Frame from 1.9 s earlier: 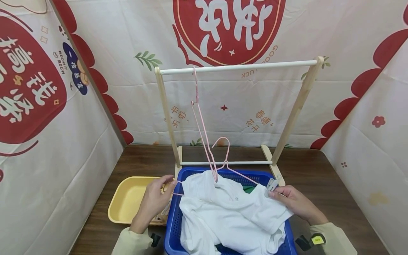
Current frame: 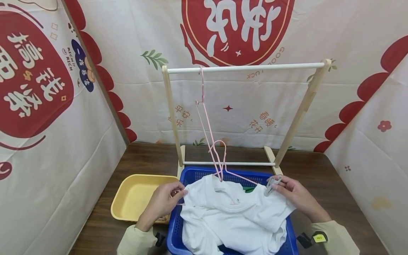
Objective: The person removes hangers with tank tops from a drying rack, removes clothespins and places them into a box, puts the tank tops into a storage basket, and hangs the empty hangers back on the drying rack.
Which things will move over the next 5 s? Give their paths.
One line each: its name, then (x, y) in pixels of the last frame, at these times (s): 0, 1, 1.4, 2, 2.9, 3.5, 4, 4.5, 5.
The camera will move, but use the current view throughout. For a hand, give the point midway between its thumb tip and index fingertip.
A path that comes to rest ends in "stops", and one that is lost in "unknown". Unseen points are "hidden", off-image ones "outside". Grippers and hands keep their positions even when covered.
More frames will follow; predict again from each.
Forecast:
gray clothespin: (272, 185) (271, 186) (271, 186) (273, 183) (278, 177) (277, 176) (265, 178) (242, 186) (219, 189)
right hand: (278, 183) (278, 181) (277, 181) (281, 180) (286, 174) (285, 172) (272, 175) (252, 184) (228, 188)

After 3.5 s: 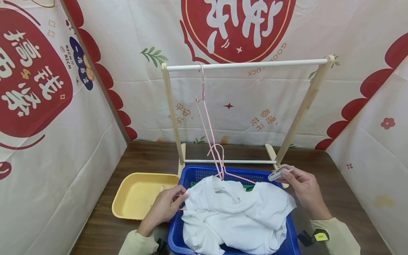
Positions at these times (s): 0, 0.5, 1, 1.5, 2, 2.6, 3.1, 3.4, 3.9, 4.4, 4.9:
white shirt: (235, 218) (234, 218) (233, 219) (230, 220) (227, 222) (227, 222) (225, 222) (222, 221) (218, 222) (215, 221) (211, 219)
gray clothespin: (279, 174) (266, 177) (243, 185) (219, 189) (205, 187) (196, 182) (189, 176) (185, 173) (181, 174) (178, 177) (178, 178)
right hand: (286, 170) (274, 174) (253, 183) (229, 186) (215, 184) (207, 180) (200, 174) (195, 171) (190, 173) (187, 176) (186, 178)

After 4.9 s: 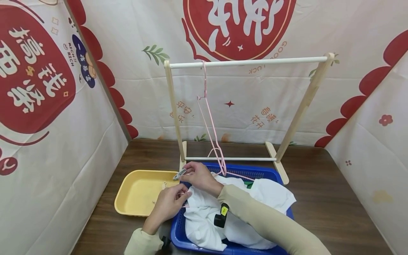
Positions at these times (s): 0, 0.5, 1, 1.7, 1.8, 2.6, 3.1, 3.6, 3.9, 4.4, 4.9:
white shirt: (213, 215) (211, 216) (211, 216) (221, 216) (223, 216) (232, 214) (233, 213) (234, 212) (235, 212) (238, 213) (240, 213)
pink wire hanger: (224, 168) (223, 168) (223, 168) (224, 168) (224, 168) (223, 165) (226, 165) (231, 165) (234, 167) (242, 171) (248, 173)
gray clothespin: (180, 174) (180, 175) (163, 185) (163, 185) (163, 185) (163, 185) (163, 185) (163, 185) (163, 185) (163, 185) hidden
right hand: (187, 175) (187, 174) (186, 174) (194, 169) (197, 168) (224, 160) (239, 162) (242, 175) (245, 177) (253, 181) (261, 184)

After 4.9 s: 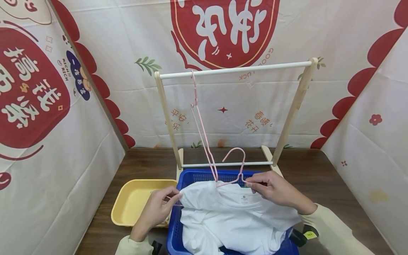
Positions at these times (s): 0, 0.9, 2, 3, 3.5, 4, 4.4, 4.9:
white shirt: (235, 218) (237, 218) (240, 215) (243, 212) (242, 213) (240, 217) (237, 220) (238, 221)
pink wire hanger: (241, 177) (256, 173) (270, 166) (277, 154) (276, 147) (264, 146) (261, 143) (262, 134)
left hand: (188, 196) (183, 194) (179, 194) (178, 194) (179, 189) (181, 188) (183, 190) (191, 203)
right hand: (254, 188) (268, 186) (282, 177) (287, 164) (282, 159) (270, 157) (266, 153) (266, 143)

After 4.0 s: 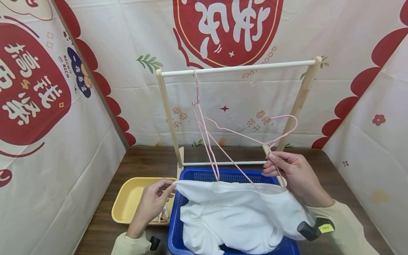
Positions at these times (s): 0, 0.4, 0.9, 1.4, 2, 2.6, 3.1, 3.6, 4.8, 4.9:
pink wire hanger: (266, 146) (263, 143) (265, 134) (265, 130) (262, 126) (260, 119) (258, 110) (259, 102) (261, 93) (261, 93)
left hand: (182, 187) (184, 189) (192, 202) (192, 206) (184, 193) (182, 190) (184, 190) (186, 191) stops
right hand: (272, 157) (268, 153) (268, 143) (269, 140) (268, 136) (266, 130) (263, 120) (263, 110) (266, 97) (265, 98)

